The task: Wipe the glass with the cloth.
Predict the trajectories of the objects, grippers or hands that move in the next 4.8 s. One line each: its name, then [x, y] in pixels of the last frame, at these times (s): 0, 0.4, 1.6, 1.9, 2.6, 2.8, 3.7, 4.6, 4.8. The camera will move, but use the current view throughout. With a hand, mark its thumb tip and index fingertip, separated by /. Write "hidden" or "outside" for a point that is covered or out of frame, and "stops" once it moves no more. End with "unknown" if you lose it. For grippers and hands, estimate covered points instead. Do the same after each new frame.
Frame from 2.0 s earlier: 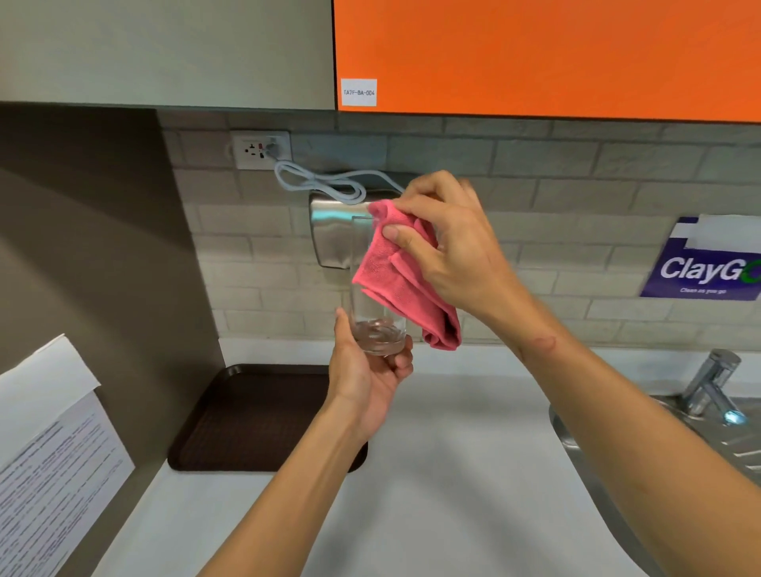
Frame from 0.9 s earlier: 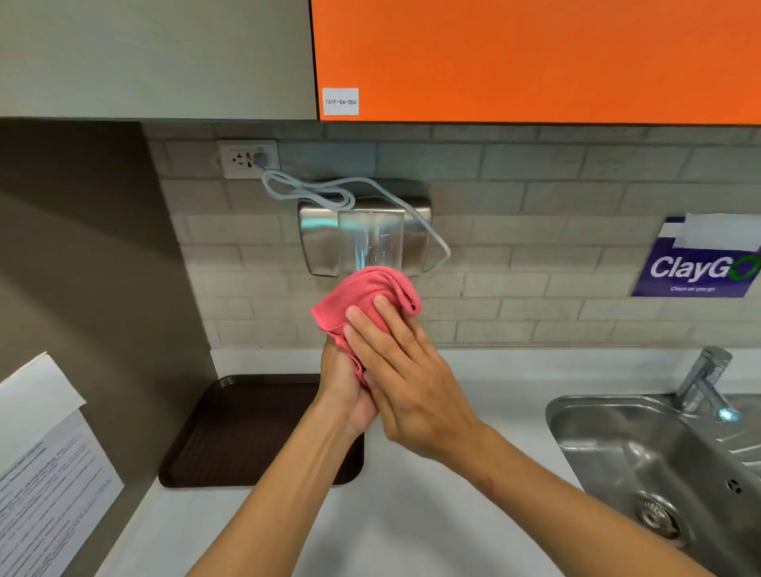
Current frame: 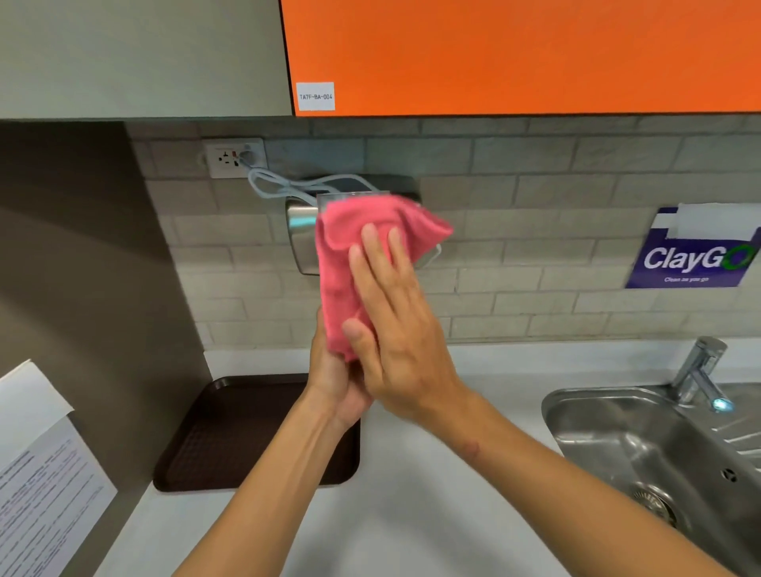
clear drinking glass: [356, 264] [360, 273] [350, 265] [348, 263] hidden hidden [381, 290] [352, 262] [365, 271]
pink cloth: [366, 256] [364, 249] [351, 317] [355, 273] [354, 300] [364, 254] [392, 259] [378, 320] [393, 276]
right hand: [352, 304]/[365, 245] [350, 286]/[372, 226] [354, 322]/[352, 294] [357, 271]/[355, 238] [357, 327]/[344, 285] [338, 284]/[324, 243] [422, 212]/[386, 239] [359, 325]/[361, 291] [382, 277]/[384, 250]

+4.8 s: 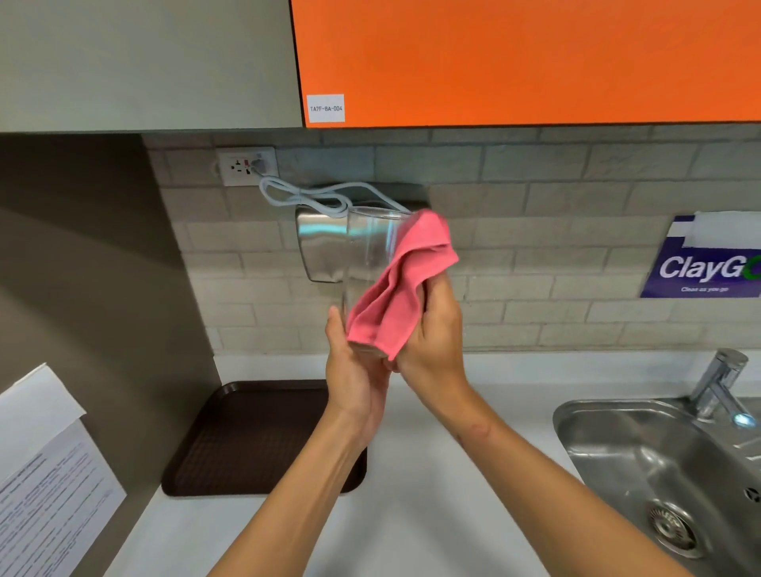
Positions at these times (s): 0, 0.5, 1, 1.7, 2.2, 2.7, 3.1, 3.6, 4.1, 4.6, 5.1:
clear drinking glass: [373, 280] [375, 289] [383, 282] [380, 274] [364, 264] [360, 264] [358, 263] [355, 263] [359, 277] [386, 293] [375, 271]
pink cloth: [402, 285] [413, 276] [410, 294] [385, 290] [368, 321] [354, 310] [353, 312] [346, 317] [373, 310] [397, 259] [397, 289]
left hand: [338, 307]/[393, 305] [339, 314]/[393, 318] [376, 301]/[402, 333] [362, 303]/[397, 293] [376, 301]/[407, 295] unknown
right hand: [390, 286]/[393, 259] [389, 279]/[397, 270] [385, 284]/[396, 249] [387, 255]/[389, 248] [372, 338]/[397, 292] [355, 352]/[348, 309] [356, 353]/[355, 300] [346, 360]/[357, 302] [347, 332]/[387, 273] [375, 239]/[380, 233] [385, 292]/[377, 284]

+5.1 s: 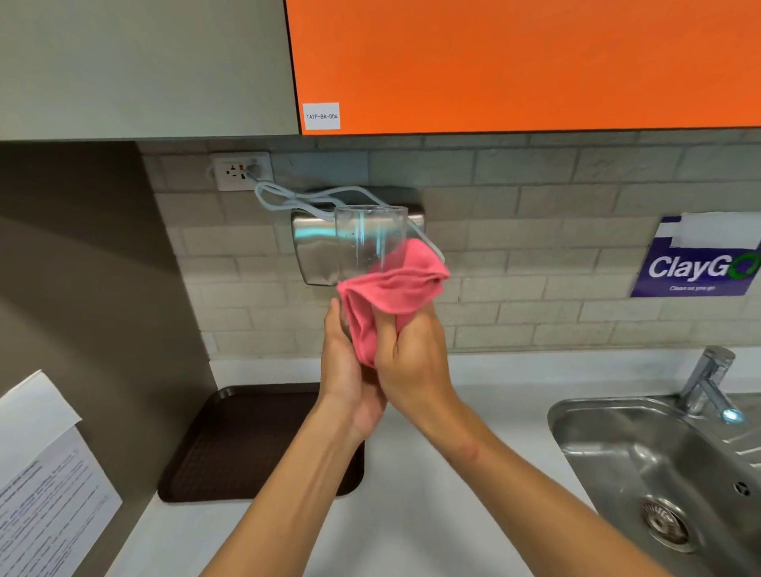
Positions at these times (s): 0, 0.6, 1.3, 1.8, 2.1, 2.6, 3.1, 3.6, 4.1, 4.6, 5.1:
clear drinking glass: [371, 274] [365, 276] [362, 281] [364, 293] [368, 320] [364, 332] [371, 326] [376, 332] [382, 312] [369, 309] [367, 297]
pink cloth: [392, 292] [398, 298] [388, 305] [395, 288] [382, 287] [397, 297] [392, 293] [361, 296] [415, 290] [402, 357] [396, 347]
left hand: [342, 298]/[391, 295] [333, 299]/[390, 300] [345, 308]/[388, 304] [343, 304]/[390, 314] [339, 328]/[380, 348] [328, 339]/[337, 342] [333, 332]/[343, 333] [409, 373]/[388, 336] [416, 353]/[396, 327] [389, 328]/[376, 307] [391, 325]/[362, 301]
right hand: [381, 294]/[373, 287] [386, 299]/[365, 321] [375, 312]/[371, 290] [388, 279]/[361, 285] [365, 305]/[383, 245] [381, 276]/[389, 291] [372, 271]/[395, 308] [356, 302]/[359, 263] [421, 262]/[384, 274] [405, 318]/[365, 322] [395, 331]/[372, 324]

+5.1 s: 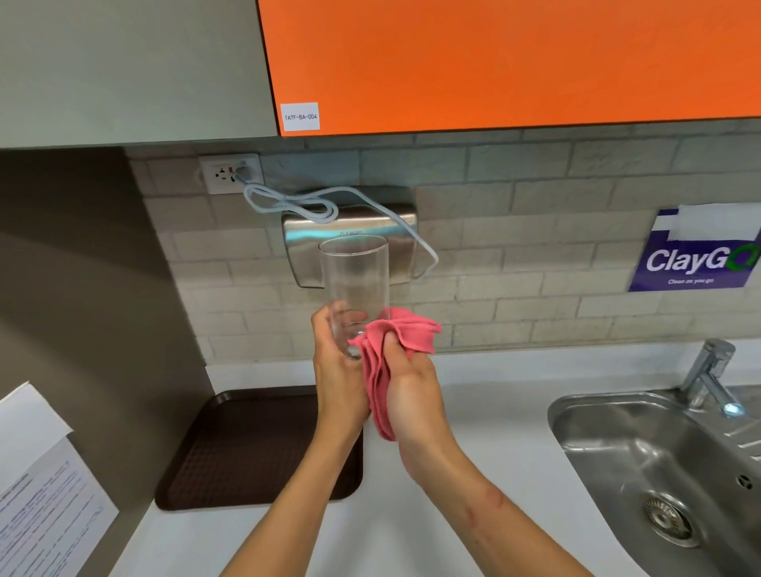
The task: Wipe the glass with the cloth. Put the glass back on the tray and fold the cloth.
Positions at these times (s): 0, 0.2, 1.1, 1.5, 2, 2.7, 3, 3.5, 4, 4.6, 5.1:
clear drinking glass: [357, 300] [366, 300] [361, 306] [347, 308] [341, 345] [325, 435] [327, 444] [332, 442] [331, 433] stops
pink cloth: [388, 351] [395, 303] [400, 366] [396, 388] [397, 393] [430, 443] [437, 455] [430, 464] [394, 455] [393, 467] [444, 456]
left hand: [382, 328]/[353, 305] [390, 335]/[369, 322] [378, 328]/[383, 314] [377, 334]/[349, 307] [363, 367]/[345, 343] [342, 461]/[322, 439] [344, 470]/[325, 451] [350, 469]/[329, 450] [355, 449]/[401, 452] [380, 438]/[397, 437] [424, 433]/[426, 421]
right hand: [386, 334]/[362, 328] [381, 296]/[366, 290] [418, 319]/[368, 321] [411, 349]/[373, 349] [413, 367]/[378, 361] [455, 435]/[424, 420] [461, 441]/[430, 422] [457, 446]/[427, 426] [389, 460]/[383, 467] [407, 427]/[413, 433] [412, 392]/[413, 405]

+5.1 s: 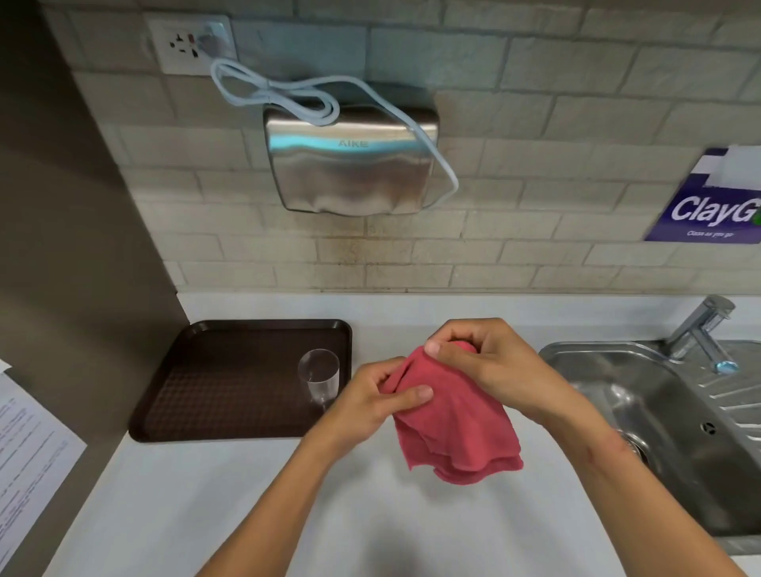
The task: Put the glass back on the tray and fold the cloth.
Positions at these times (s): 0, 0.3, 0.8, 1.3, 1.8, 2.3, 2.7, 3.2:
pink cloth: [454, 414] [451, 373] [462, 398] [424, 385] [409, 446] [398, 421] [395, 406] [395, 401]
left hand: [432, 387]/[432, 372] [404, 333]/[420, 333] [436, 365]/[456, 366] [388, 377]/[397, 369] [370, 427]/[378, 421] [404, 452]/[387, 400] [400, 432]/[384, 386] [394, 424]/[385, 387]
right hand: [424, 344]/[425, 358] [448, 331]/[450, 331] [430, 334]/[432, 334] [470, 385]/[472, 378] [437, 428]/[433, 410] [398, 452]/[392, 405] [394, 434]/[392, 391] [394, 428]/[393, 394]

